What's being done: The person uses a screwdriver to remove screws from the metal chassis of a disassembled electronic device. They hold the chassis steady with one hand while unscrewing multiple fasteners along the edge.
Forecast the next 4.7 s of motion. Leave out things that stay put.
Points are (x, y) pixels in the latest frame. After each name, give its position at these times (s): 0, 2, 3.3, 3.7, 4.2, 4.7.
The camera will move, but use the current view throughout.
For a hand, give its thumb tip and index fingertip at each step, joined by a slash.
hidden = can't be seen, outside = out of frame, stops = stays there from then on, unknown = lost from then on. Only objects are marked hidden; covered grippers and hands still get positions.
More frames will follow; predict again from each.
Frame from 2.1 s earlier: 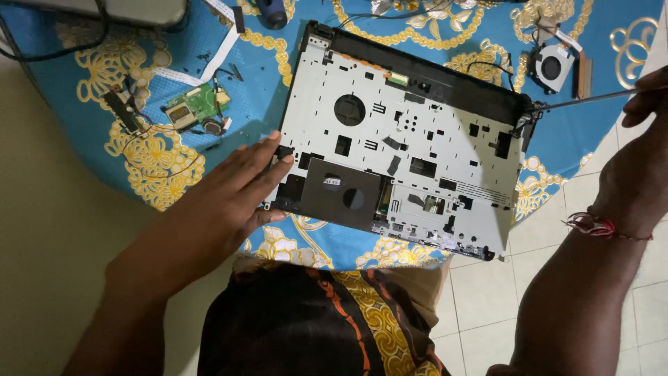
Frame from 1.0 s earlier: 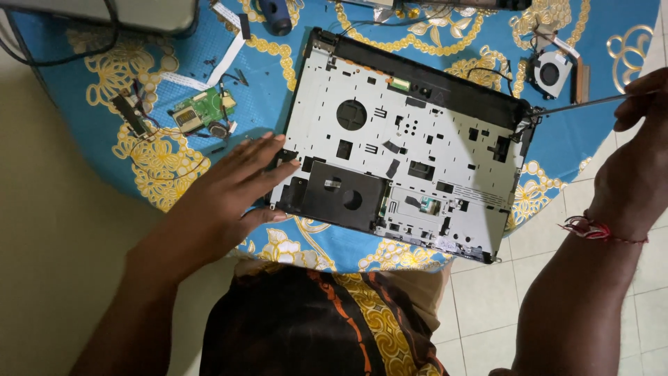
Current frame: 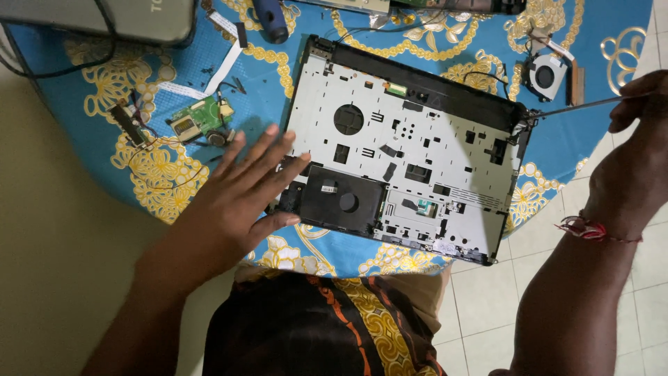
red-handled long screwdriver: (605, 102) hidden hidden (573, 218) (561, 204) (530, 226)
black laptop chassis with silver metal plate: (400, 153) (400, 153) (400, 153) (400, 153) (400, 150) (393, 141)
left hand: (297, 218)/(307, 158) (342, 222)/(329, 149) (282, 214)/(266, 169) (285, 231)/(279, 185) (281, 215)/(274, 181) (272, 204)/(270, 168)
right hand: (652, 98)/(625, 99) (609, 81)/(594, 103) unknown

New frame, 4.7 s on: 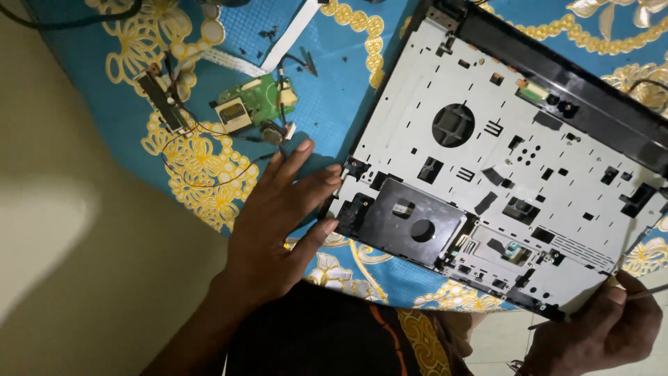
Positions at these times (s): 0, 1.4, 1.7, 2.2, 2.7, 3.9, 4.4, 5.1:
red-handled long screwdriver: (645, 294) hidden hidden (634, 295) (636, 295) outside outside outside
black laptop chassis with silver metal plate: (506, 167) (500, 168) (501, 169) (498, 161) (497, 168) (508, 175) (504, 173) (488, 165)
left hand: (331, 221)/(337, 180) (341, 202)/(312, 196) (338, 195)/(314, 193) (345, 175)/(320, 170) (388, 147)/(342, 116) (432, 183)/(412, 105) (436, 168)/(412, 83) (398, 28)/outside
right hand: (617, 290)/(617, 277) (615, 291)/(609, 276) (615, 289)/(608, 276) (616, 291)/(601, 282) (615, 292)/(604, 277) (616, 293)/(614, 278) (613, 292)/(607, 276) (611, 293)/(608, 274)

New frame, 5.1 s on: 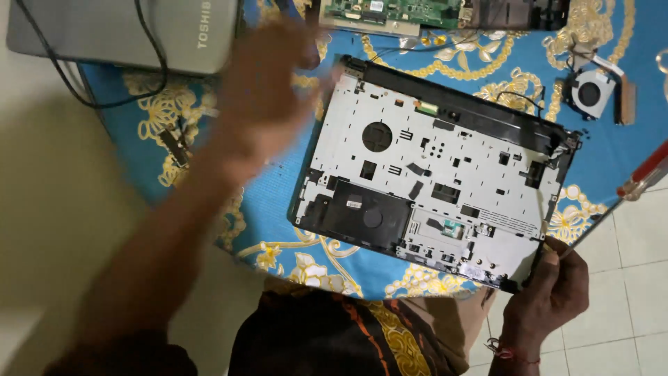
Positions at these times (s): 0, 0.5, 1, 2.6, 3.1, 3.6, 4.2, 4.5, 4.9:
red-handled long screwdriver: (620, 201) (624, 199) (623, 205) (622, 208) (624, 209) (627, 201) (634, 209) (633, 220) (607, 231)
right hand: (555, 259)/(549, 245) (557, 257)/(551, 244) (557, 259)/(549, 247) (557, 260)/(553, 245) (559, 259)/(553, 246) (565, 256)/(553, 245) (568, 261)/(556, 246) (573, 268)/(559, 253) (554, 282)/(544, 272)

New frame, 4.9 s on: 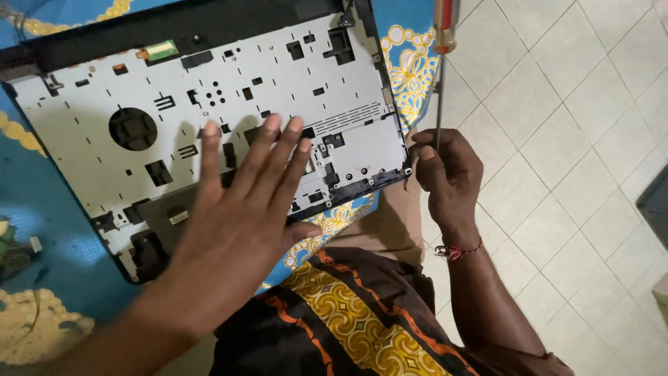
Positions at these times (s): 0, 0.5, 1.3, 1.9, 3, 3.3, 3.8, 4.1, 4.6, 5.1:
red-handled long screwdriver: (443, 61) (431, 62) (453, 85) (457, 82) (457, 74) (459, 73) (460, 72) (464, 66) stops
black laptop chassis with silver metal plate: (224, 125) (222, 128) (232, 124) (230, 125) (229, 121) (224, 120) (232, 120) (236, 121) (244, 113) (242, 109)
left hand: (317, 235)/(306, 144) (329, 225)/(315, 136) (378, 224)/(371, 140) (391, 219)/(393, 150) (384, 150)/(370, 78) (393, 143)/(376, 65) (300, 147)/(251, 55) (279, 157)/(203, 69) (241, 151)/(161, 74) (190, 169)/(92, 102)
right hand: (426, 147)/(417, 140) (407, 148)/(424, 155) (413, 174)/(424, 170) (399, 173)/(420, 173) (399, 169)/(420, 172) (399, 169)/(420, 175) (400, 171)/(419, 173) (405, 172)/(420, 170) (408, 171)/(421, 170) (407, 166)/(421, 168)

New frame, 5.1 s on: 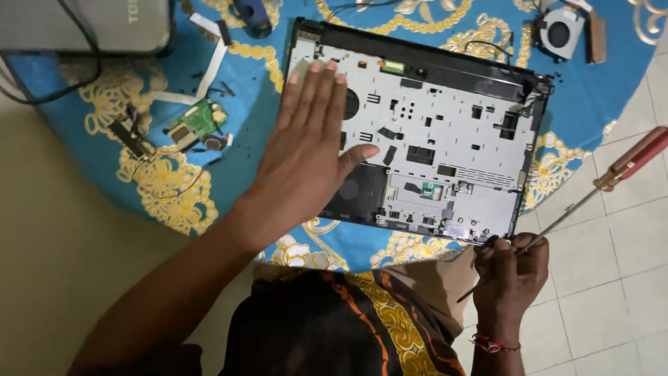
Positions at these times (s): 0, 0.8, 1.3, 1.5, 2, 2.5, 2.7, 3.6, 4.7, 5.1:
red-handled long screwdriver: (595, 191) (627, 214) (593, 212) (465, 176) outside (507, 33) (515, 46) (480, 4) (298, 4) (320, 29)
left hand: (378, 153)/(345, 80) (230, 164)/(209, 122) (219, 178)/(211, 156) (230, 173)/(226, 149) (223, 168)/(224, 150) (234, 170)/(235, 151) (237, 172)/(238, 153) (237, 174)/(239, 158) (237, 169)/(234, 154) (248, 164)/(232, 144)
right hand: (502, 244)/(514, 252) (534, 261)/(540, 262) (629, 209)/(628, 218) (612, 184)/(556, 130) (255, 31)/(271, 26) outside/(559, 14) (585, 2)/(548, 59) outside (262, 50)/(267, 48) (285, 53)/(298, 50)

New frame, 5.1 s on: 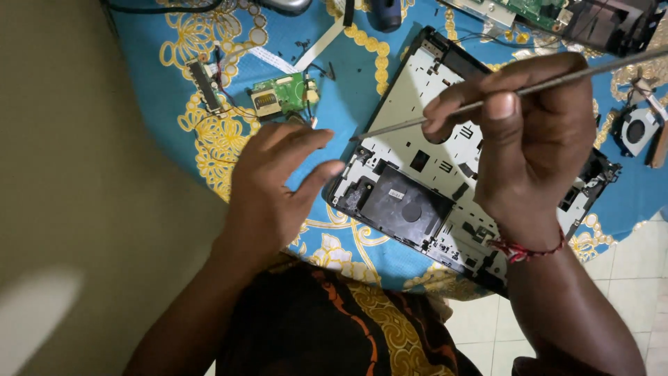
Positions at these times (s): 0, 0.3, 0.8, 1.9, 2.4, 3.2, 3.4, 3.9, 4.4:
red-handled long screwdriver: (553, 82) (559, 98) (576, 149) (574, 160) (569, 161) (569, 163) (571, 166) (568, 164) (567, 156)
left hand: (338, 162)/(330, 136) (354, 156)/(352, 148) (363, 164)/(355, 161) (368, 165)/(358, 158) (368, 165)/(358, 160) (376, 167)/(362, 164) (378, 170)/(363, 168) (380, 169)/(362, 165) (364, 163)/(360, 156)
right hand: (501, 92)/(495, 86) (508, 109)/(502, 95) (533, 149)/(534, 135) (529, 155)/(532, 145) (529, 156)/(526, 145) (525, 157)/(515, 143) (529, 158)/(518, 147) (520, 157)/(516, 146) (521, 149)/(526, 140)

